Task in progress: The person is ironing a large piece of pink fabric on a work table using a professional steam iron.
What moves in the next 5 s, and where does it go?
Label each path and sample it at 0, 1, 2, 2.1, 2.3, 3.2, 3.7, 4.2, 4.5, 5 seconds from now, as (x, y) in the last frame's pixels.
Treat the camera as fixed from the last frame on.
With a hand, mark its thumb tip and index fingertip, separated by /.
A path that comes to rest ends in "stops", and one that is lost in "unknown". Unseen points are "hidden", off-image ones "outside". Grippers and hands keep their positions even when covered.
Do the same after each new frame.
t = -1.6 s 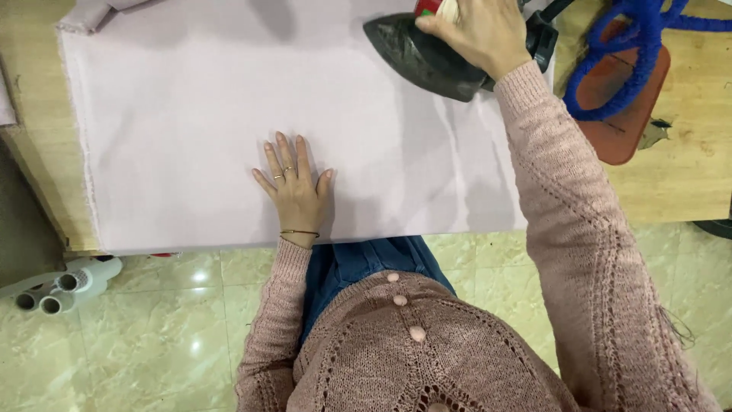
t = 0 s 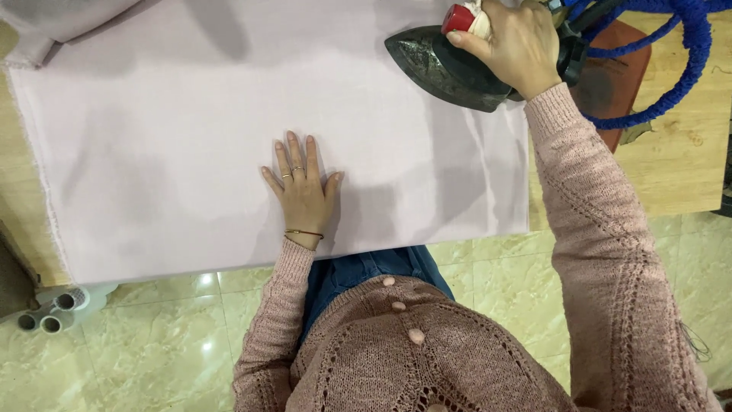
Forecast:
black steam iron with red handle: (475, 59) (442, 29) (437, 142) (438, 131) (436, 131) (433, 118) (433, 104) (497, 209) (643, 170) (599, 109)
left hand: (340, 171)/(309, 138) (334, 176)/(303, 140) (342, 143)/(311, 107) (336, 144)/(306, 107) (329, 144)/(300, 107) unknown
right hand: (450, 33)/(482, 7) outside/(454, 7) (404, 155)/(427, 123) (405, 139)/(429, 114) (401, 140)/(429, 114) (401, 125)/(419, 94) (399, 99)/(423, 73) (473, 200)/(486, 166) (598, 141)/(654, 140) (605, 71)/(648, 72)

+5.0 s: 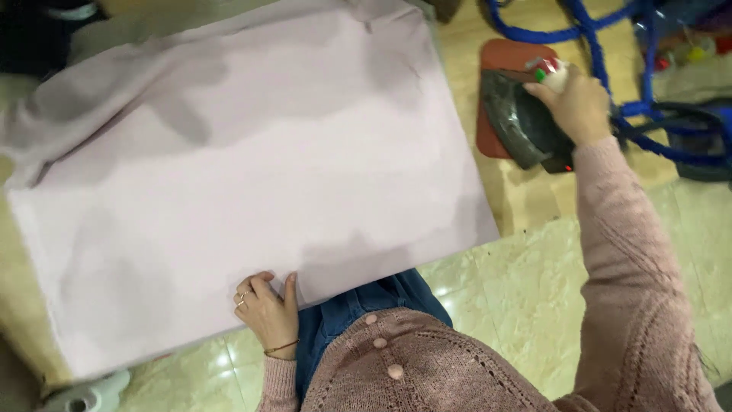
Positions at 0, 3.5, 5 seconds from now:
black steam iron with red handle: (532, 117) (431, 154) (431, 154)
large pink fabric: (252, 177) (220, 114) (176, 131)
right hand: (526, 85)/(563, 78) outside (507, 40)/(504, 40)

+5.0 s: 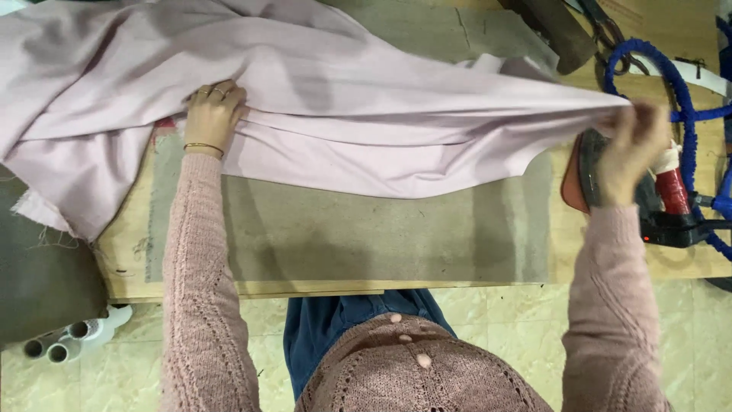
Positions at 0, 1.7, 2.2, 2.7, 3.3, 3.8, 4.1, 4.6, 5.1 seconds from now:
large pink fabric: (303, 97) hidden (286, 137) (291, 159) (289, 166) (303, 149) (305, 135) (299, 124) (284, 136)

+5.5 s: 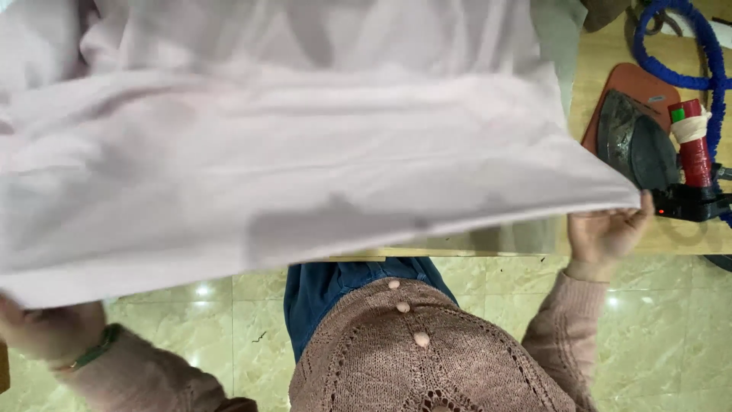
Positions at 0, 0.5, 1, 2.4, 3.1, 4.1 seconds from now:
black steam iron with red handle: (650, 149) (650, 149) (650, 149) (650, 149) (650, 149) (530, 119)
large pink fabric: (286, 137) (40, 83) (286, 86) (295, 130) stops
right hand: (637, 190)/(623, 182) (708, 14)/(677, 15) (578, 117)/(580, 124) (520, 92)/(542, 65) (634, 124)/(685, 92) (498, 141)/(520, 107)

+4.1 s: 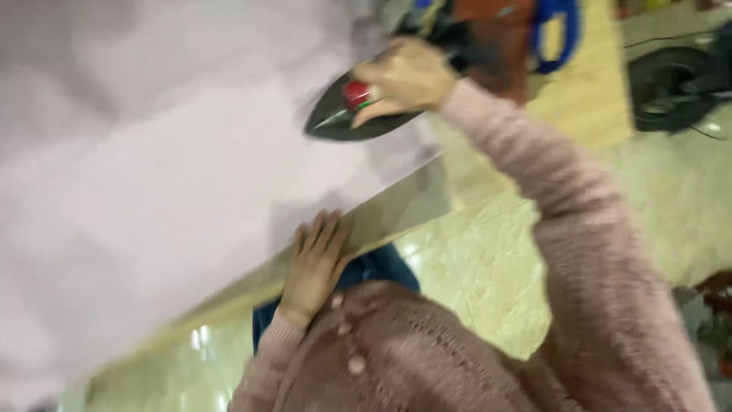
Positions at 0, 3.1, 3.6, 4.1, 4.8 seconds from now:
black steam iron with red handle: (377, 94) (233, 191) (157, 159) (188, 260) (134, 281)
right hand: (356, 129)/(366, 81) (163, 241)/(183, 192) (76, 206)/(89, 150) (130, 310)/(134, 264) (70, 334)/(67, 278)

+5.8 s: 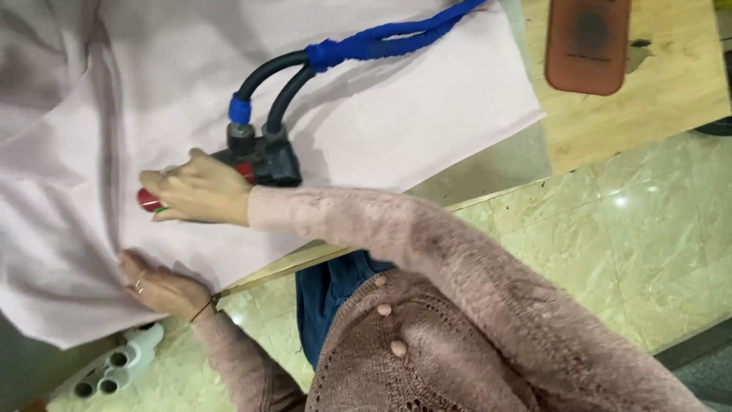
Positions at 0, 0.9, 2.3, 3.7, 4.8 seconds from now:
black steam iron with red handle: (215, 183) (222, 191) (457, 77) (523, 88) (610, 41)
large pink fabric: (217, 126) (217, 126) (217, 126) (217, 126) (251, 152)
left hand: (143, 276)/(120, 253) (108, 313)/(107, 270) (332, 208)/(298, 181) (360, 216)/(330, 182) (278, 235)/(275, 218)
right hand: (152, 223)/(161, 182) (159, 219)/(168, 171) (426, 86)/(445, 51) (506, 86)/(510, 71) outside

